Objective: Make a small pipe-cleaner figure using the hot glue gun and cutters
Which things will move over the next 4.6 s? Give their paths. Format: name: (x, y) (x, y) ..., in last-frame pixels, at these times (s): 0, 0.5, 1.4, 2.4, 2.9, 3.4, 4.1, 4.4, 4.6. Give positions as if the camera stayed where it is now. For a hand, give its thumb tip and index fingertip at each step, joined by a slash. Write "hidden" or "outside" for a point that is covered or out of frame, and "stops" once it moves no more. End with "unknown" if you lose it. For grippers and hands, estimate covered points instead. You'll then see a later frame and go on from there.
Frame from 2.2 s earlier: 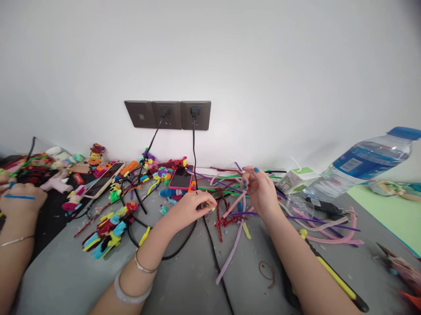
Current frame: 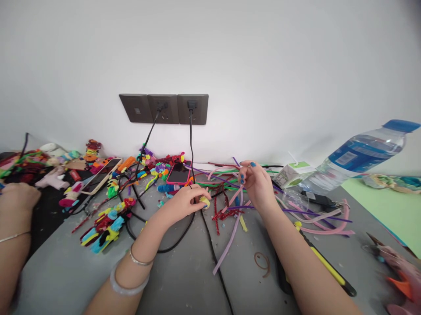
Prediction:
yellow and pink pipe-cleaner figure: (205, 201) (208, 201) (209, 188) (216, 187) (224, 199) (229, 215) (214, 196) (211, 189) (210, 186)
left hand: (206, 203)/(211, 201) (204, 206)/(217, 200) (205, 191)/(207, 185) (214, 190)/(216, 186) (221, 200)/(225, 202) (230, 215)/(225, 218) (219, 197)/(207, 201) (214, 190)/(204, 194) (214, 188)/(204, 192)
right hand: (250, 162)/(242, 166) (250, 162)/(243, 165) (248, 163)/(243, 165) (229, 182)/(228, 181) (232, 184)/(234, 184) (225, 192)/(226, 189) (221, 185)/(223, 184) (220, 186)/(224, 185) (222, 186)/(226, 184)

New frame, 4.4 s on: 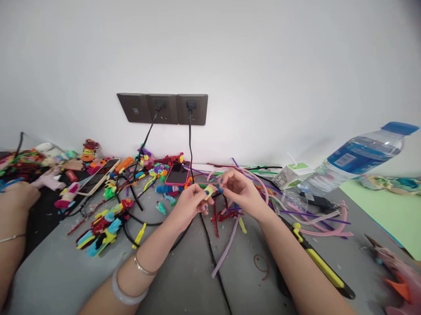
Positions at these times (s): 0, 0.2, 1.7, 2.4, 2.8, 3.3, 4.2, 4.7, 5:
yellow and pink pipe-cleaner figure: (210, 191) (210, 188) (218, 192) (213, 197) (212, 199) (212, 199) (214, 191) (214, 192) (210, 186)
left hand: (213, 192)/(203, 196) (213, 190)/(202, 194) (217, 194)/(219, 194) (215, 190)/(213, 199) (215, 193)/(211, 200) (217, 192)/(213, 200) (217, 193)/(215, 196) (218, 193)/(215, 198) (213, 188)/(210, 193)
right hand: (220, 188)/(223, 186) (221, 188)/(225, 185) (223, 196)/(216, 191) (217, 200)/(211, 198) (216, 200)/(211, 200) (216, 200)/(210, 199) (219, 194)/(216, 189) (218, 195)/(216, 189) (219, 187)/(215, 181)

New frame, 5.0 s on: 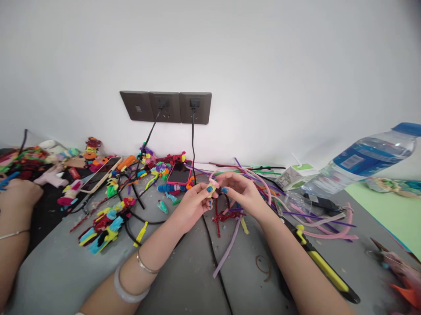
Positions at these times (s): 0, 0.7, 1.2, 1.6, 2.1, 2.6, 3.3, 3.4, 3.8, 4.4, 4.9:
yellow and pink pipe-cleaner figure: (212, 186) (210, 190) (210, 190) (212, 190) (215, 191) (215, 196) (216, 196) (216, 195) (214, 192) (210, 189) (212, 189)
left hand: (216, 188)/(212, 192) (213, 196)/(209, 191) (210, 196)/(208, 192) (218, 195)/(211, 193) (219, 191)/(214, 196) (217, 191)/(217, 196) (217, 191)/(219, 199) (218, 191)/(220, 198) (216, 198)/(219, 188) (213, 195)/(216, 188) (217, 189)/(218, 190)
right hand: (222, 187)/(217, 180) (219, 191)/(214, 184) (218, 193)/(214, 187) (219, 194)/(217, 189) (219, 195)/(220, 191) (219, 195)/(220, 193) (217, 192)/(221, 194) (218, 190)/(221, 192) (218, 189)/(221, 192) (220, 186)/(219, 190) (218, 193)/(212, 184)

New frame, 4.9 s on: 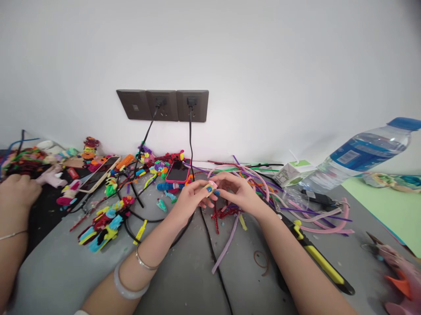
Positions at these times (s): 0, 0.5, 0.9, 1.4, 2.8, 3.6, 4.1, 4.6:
left hand: (215, 186)/(216, 188) (218, 193)/(213, 186) (212, 193)/(215, 183) (215, 191)/(211, 183) (213, 193)/(212, 188) (215, 193)/(214, 186) (213, 192)/(214, 186) (209, 193)/(213, 187)
right hand: (216, 190)/(210, 182) (217, 187)/(216, 187) (216, 189)/(214, 189) (216, 190)/(216, 186) (216, 188)/(218, 191) (217, 187)/(214, 186) stops

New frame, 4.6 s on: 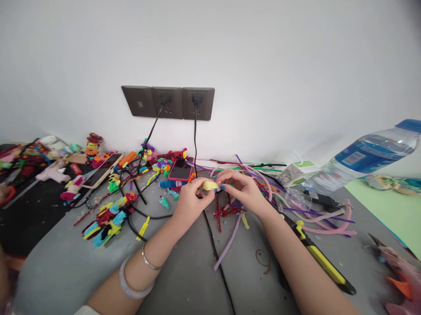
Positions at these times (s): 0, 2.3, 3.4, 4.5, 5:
pink hot glue gun: (406, 272) hidden (271, 201) stops

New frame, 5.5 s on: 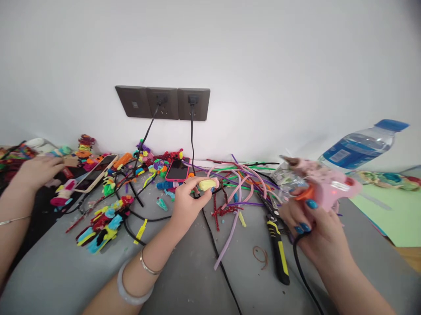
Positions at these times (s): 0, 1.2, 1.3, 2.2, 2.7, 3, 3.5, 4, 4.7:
pink hot glue gun: (322, 182) (409, 301) stops
black and yellow cutters: (276, 227) (276, 227) (276, 227) (329, 267) (412, 265) (354, 216) (284, 207) (281, 216) (261, 200)

